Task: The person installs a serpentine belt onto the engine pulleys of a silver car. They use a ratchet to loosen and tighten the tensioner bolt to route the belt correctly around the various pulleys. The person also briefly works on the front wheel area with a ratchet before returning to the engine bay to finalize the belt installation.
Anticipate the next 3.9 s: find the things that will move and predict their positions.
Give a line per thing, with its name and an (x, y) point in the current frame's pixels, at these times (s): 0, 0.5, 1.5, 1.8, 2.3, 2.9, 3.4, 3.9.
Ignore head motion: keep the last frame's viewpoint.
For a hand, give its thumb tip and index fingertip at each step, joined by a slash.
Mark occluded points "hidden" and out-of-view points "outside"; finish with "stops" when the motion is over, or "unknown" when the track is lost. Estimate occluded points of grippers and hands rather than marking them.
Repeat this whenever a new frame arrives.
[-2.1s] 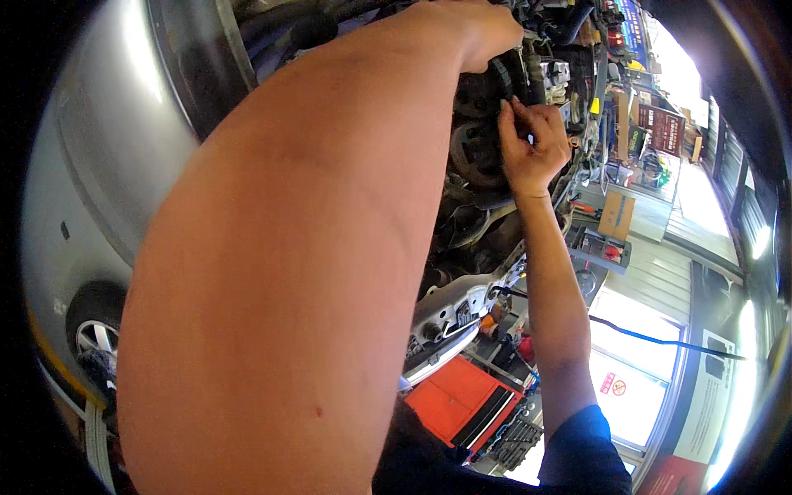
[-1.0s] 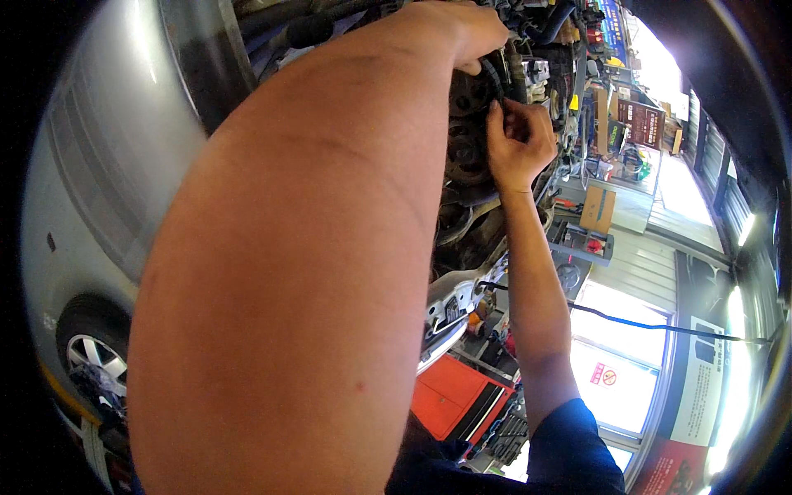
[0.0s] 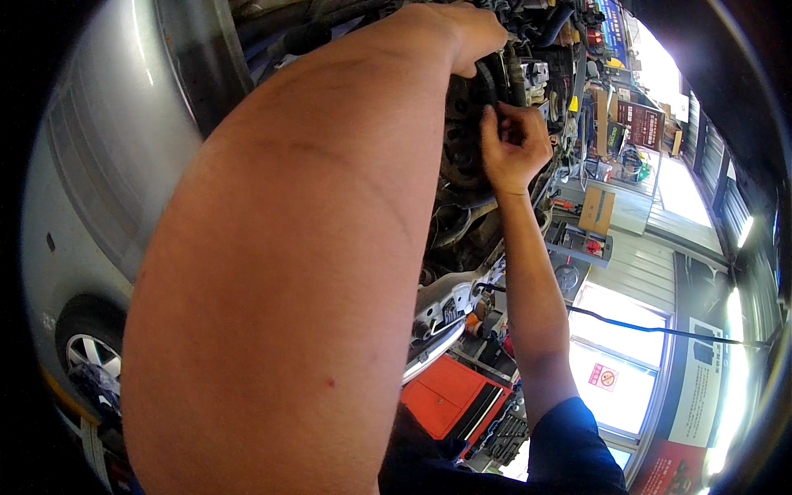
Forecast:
black rubber engine belt: (488, 87) (495, 84) (479, 99) (473, 107) (475, 101) stops
chrome ratchet with dark grip: hidden hidden (304, 150) (307, 120) (322, 119) (441, 120) (434, 117) (428, 115)
left hand: (461, 69)/(470, 58) (462, 68)/(469, 58) (449, 61)/(429, 42) (443, 67)/(446, 52) (442, 69)/(440, 53) stops
right hand: (490, 110)/(501, 110) (498, 106)/(509, 108) (360, 188)/(365, 169) (287, 146)/(299, 150) (294, 140)/(312, 133) (418, 122)/(420, 129) (413, 116)/(414, 125) (404, 116)/(409, 120)

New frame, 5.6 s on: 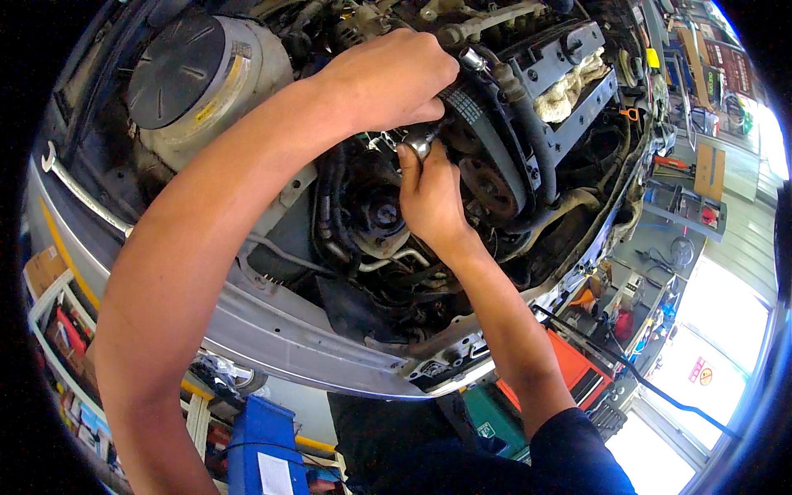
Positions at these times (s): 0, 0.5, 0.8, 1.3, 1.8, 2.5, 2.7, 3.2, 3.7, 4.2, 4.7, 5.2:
black rubber engine belt: (479, 121) (477, 120) (479, 122) (484, 121) (482, 122) (484, 123) (480, 119) (484, 123) (469, 122) (470, 124) (466, 117) (486, 92)
chrome ratchet with dark grip: (421, 148) (421, 150) (421, 149) (429, 151) (420, 153) (422, 158) (418, 153) (428, 164) (422, 163) (428, 168) (443, 185) (473, 175)
left hand: (425, 103)/(421, 82) (426, 104)/(423, 81) (426, 103)/(420, 82) (433, 101)/(426, 82) (432, 98)/(427, 79) (430, 97)/(425, 79) (426, 99)/(421, 80) (429, 100)/(426, 79) (415, 112)/(395, 119) (421, 104)/(411, 112) (433, 102)/(422, 111) (463, 85)/(448, 104)
right hand: (400, 150)/(415, 150) (398, 150)/(416, 153) (399, 149)/(416, 153) (403, 152)/(421, 156) (401, 155)/(425, 167) (405, 164)/(419, 174) (403, 168)/(415, 174) (425, 175)/(437, 176) (424, 178)/(433, 174) (429, 182)/(436, 185) (455, 204)/(471, 239) (481, 184)/(491, 237)

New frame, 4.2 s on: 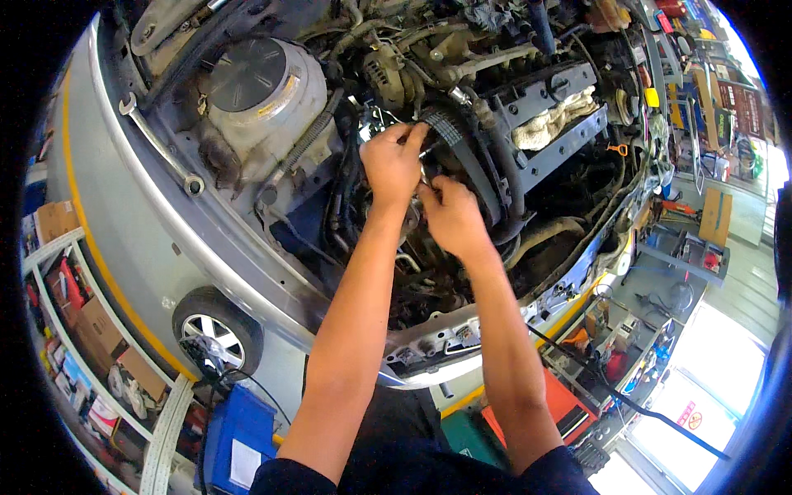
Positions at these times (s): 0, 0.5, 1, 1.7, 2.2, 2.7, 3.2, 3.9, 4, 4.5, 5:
black rubber engine belt: (460, 146) (456, 139) (472, 120) (472, 120) (471, 121) (469, 121) (472, 122) (462, 123) (462, 123) (472, 123) (472, 126)
chrome ratchet with dark grip: (423, 178) (435, 194) (459, 187) (458, 190) (456, 190) (456, 188) (455, 189) (453, 188) (453, 188) (451, 187) hidden
left hand: (422, 127)/(415, 132) (431, 126)/(423, 132) (455, 113)/(444, 128) (454, 111)/(445, 127) (452, 115)/(443, 128) (452, 114)/(443, 129) (452, 113)/(444, 127) (445, 116)/(424, 107) (444, 113)/(423, 100) (450, 115)/(442, 98) (449, 119)/(447, 101)
right hand: (423, 190)/(430, 194) (444, 212)/(456, 244) (465, 195)/(471, 240) (462, 194)/(473, 240) (461, 196)/(471, 241) (462, 195)/(472, 242) (461, 193)/(469, 244) (431, 209)/(442, 230) (437, 212)/(448, 219) (456, 203)/(458, 239) (450, 231)/(463, 239)

